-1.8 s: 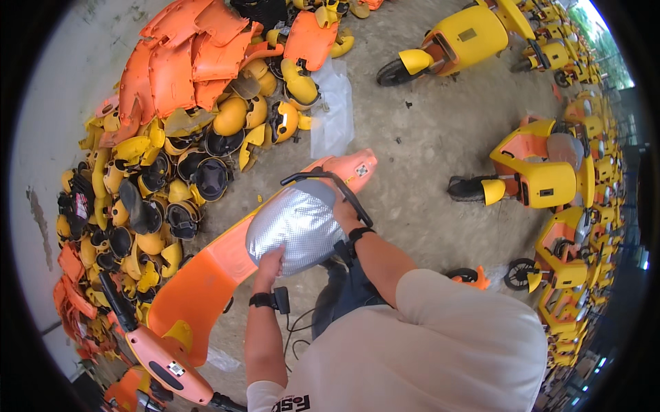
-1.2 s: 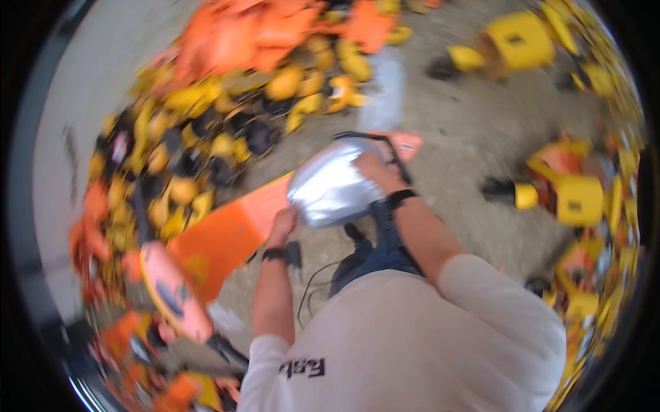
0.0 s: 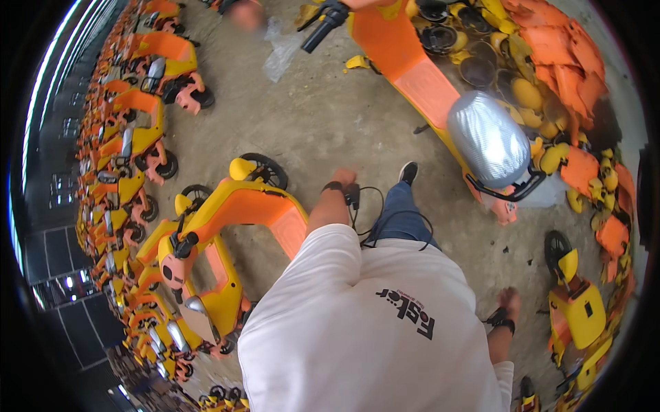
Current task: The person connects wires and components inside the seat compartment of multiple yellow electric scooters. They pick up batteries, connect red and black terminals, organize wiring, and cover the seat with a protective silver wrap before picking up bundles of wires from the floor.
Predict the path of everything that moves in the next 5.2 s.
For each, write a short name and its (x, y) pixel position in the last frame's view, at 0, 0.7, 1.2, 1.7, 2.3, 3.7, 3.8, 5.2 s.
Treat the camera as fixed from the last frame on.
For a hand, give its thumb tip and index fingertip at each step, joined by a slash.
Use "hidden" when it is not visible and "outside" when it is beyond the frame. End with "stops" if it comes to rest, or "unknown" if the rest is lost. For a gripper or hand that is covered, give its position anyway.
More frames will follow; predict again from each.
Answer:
left hand: (351, 179)/(349, 181) (391, 140)/(386, 144) (410, 120)/(405, 123) (491, 141)/(494, 129) (494, 171)/(487, 167) (544, 249)/(540, 250) (542, 267)/(538, 268) (435, 363)/(437, 362)
right hand: (509, 288)/(505, 287) (456, 274)/(454, 276) (452, 269)/(448, 272) (443, 253)/(437, 255) (442, 268)/(437, 266) unknown

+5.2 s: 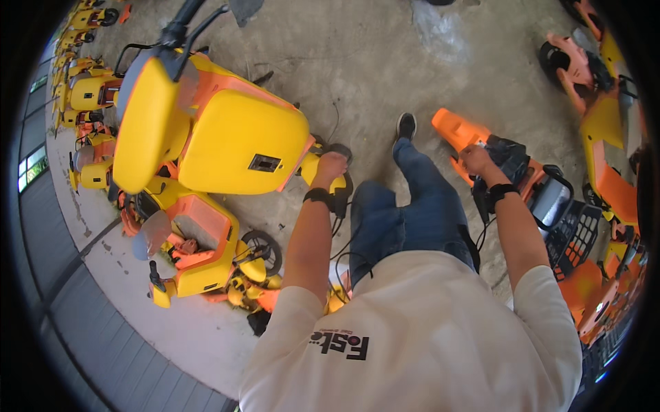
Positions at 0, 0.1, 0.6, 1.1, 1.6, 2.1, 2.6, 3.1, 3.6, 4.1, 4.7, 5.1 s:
bundle of thin grey wires: (336, 113) (336, 113) (336, 113) (336, 113) (320, 79) (434, 99) (462, 76) (441, 75) (438, 70) (434, 60) (425, 36) (437, 52)
thin grey wire: hidden (336, 56) (336, 56) (336, 56) (336, 56) (336, 56) (336, 56) (336, 56) (340, 57) (350, 49) hidden hidden
left hand: (346, 157)/(346, 163) (352, 154)/(353, 159) (352, 140)/(351, 143) (337, 127)/(332, 126) (326, 85)/(324, 84) (427, 104)/(428, 98) (342, 81)/(341, 81) (352, 60)/(350, 59) (351, 56)/(349, 55) (366, 51)/(366, 48) (353, 52)/(353, 55) (300, 69)/(296, 70)
right hand: (460, 152)/(461, 157) (456, 142)/(456, 146) (413, 124)/(411, 127) (396, 112)/(394, 113) (397, 115)/(396, 117) (449, 92)/(440, 94) (458, 74)/(452, 78) (439, 71)/(432, 75) (434, 64)/(429, 69) (431, 57)/(425, 62) (426, 19)/(418, 23) (429, 16)/(424, 18)

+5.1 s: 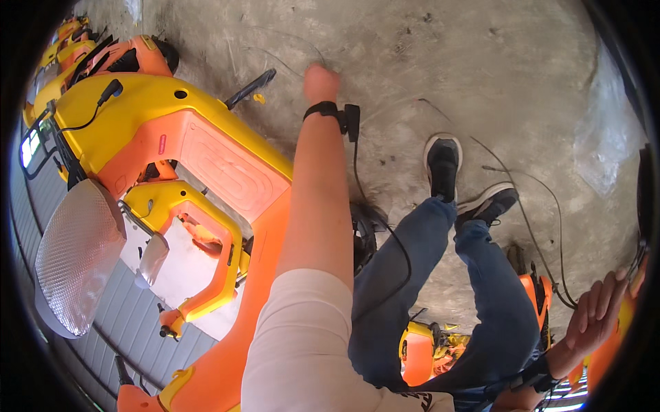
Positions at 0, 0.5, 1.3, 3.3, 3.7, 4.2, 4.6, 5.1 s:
bundle of thin grey wires: (572, 303) (580, 274) (564, 381) hidden hidden hidden hidden hidden
left hand: (331, 73)/(324, 72) (323, 71)/(314, 68) (536, 331)/(532, 326) unknown
right hand: (622, 286)/(618, 271) (623, 246)/(615, 235) unknown

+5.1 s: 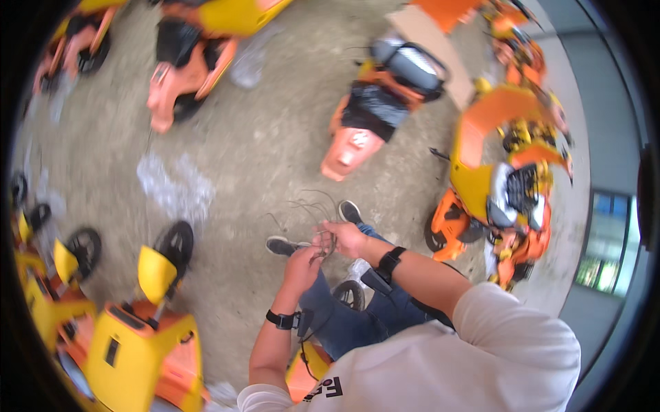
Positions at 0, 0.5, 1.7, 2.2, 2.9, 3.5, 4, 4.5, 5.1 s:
bundle of thin grey wires: (325, 232) (419, 219) (309, 125) (149, 169) (80, 214) (48, 182) (73, 165) (87, 156) (87, 163)
thin grey wire: hidden hidden hidden hidden hidden (153, 105) (178, 105) (136, 111) hidden
left hand: (322, 260)/(321, 253) (417, 210)/(409, 212) (320, 89)/(320, 100) (143, 171)/(153, 181) (68, 203)/(75, 202) (46, 178)/(52, 179) (72, 165)/(75, 163) (85, 154)/(91, 155) (89, 158)/(92, 161)
right hand: (325, 221)/(316, 230) (417, 213)/(413, 214) (353, 134)/(352, 138) (240, 94)/(244, 104) (155, 118)/(157, 122) (161, 116)/(161, 120) (183, 106)/(184, 109) (138, 117)/(142, 118) (150, 128)/(154, 131)

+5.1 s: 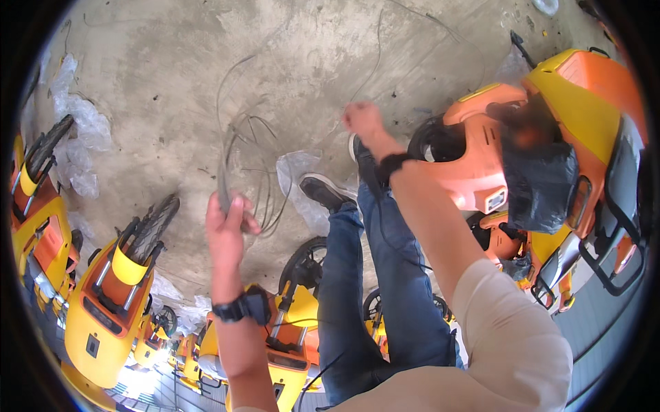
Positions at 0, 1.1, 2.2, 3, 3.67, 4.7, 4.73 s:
bundle of thin grey wires: (227, 201) (292, 139) outside outside outside outside outside
thin grey wire: (377, 54) (410, 47) hidden hidden hidden hidden hidden
thin grey wire: (428, 16) (428, 16) (428, 16) outside hidden hidden hidden
thin grey wire: (480, 54) (480, 54) (480, 54) (480, 54) (480, 54) (414, 43) (405, 51)
left hand: (237, 195)/(238, 193) (296, 155)/(310, 158) outside outside outside outside outside
right hand: (344, 111)/(347, 117) (314, 209)/(320, 198) (374, 9)/(375, 8) outside (435, 34)/(427, 40) (399, 88)/(409, 82) (399, 99)/(409, 93)

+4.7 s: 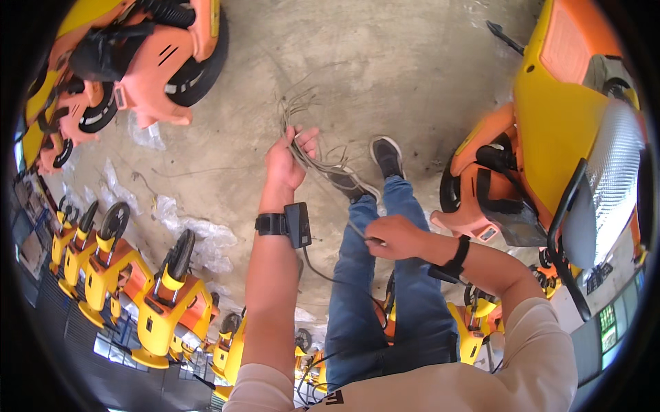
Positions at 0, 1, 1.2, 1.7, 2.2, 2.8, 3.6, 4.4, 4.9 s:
bundle of thin grey wires: (296, 150) (236, 261) (239, 253) (283, 186) (235, 220) (214, 221) (169, 223) hidden hidden
thin grey wire: hidden (300, 83) (313, 103) (353, 177) hidden hidden hidden hidden hidden
thin grey wire: hidden hidden hidden hidden (297, 77) (297, 77) (274, 57) (285, 36) (275, 25)
left hand: (290, 128)/(300, 128) (237, 261)/(245, 261) (241, 249)/(248, 251) (275, 169)/(284, 170) (234, 212)/(242, 210) (211, 221)/(219, 222) (167, 222)/(178, 212) unknown
right hand: (372, 244)/(376, 240) (308, 100)/(315, 96) (310, 104)/(318, 101) (346, 161)/(351, 159) (349, 110)/(356, 108) (310, 52)/(319, 50) (305, 45)/(311, 46) (318, 63)/(325, 62) (303, 45)/(311, 45)

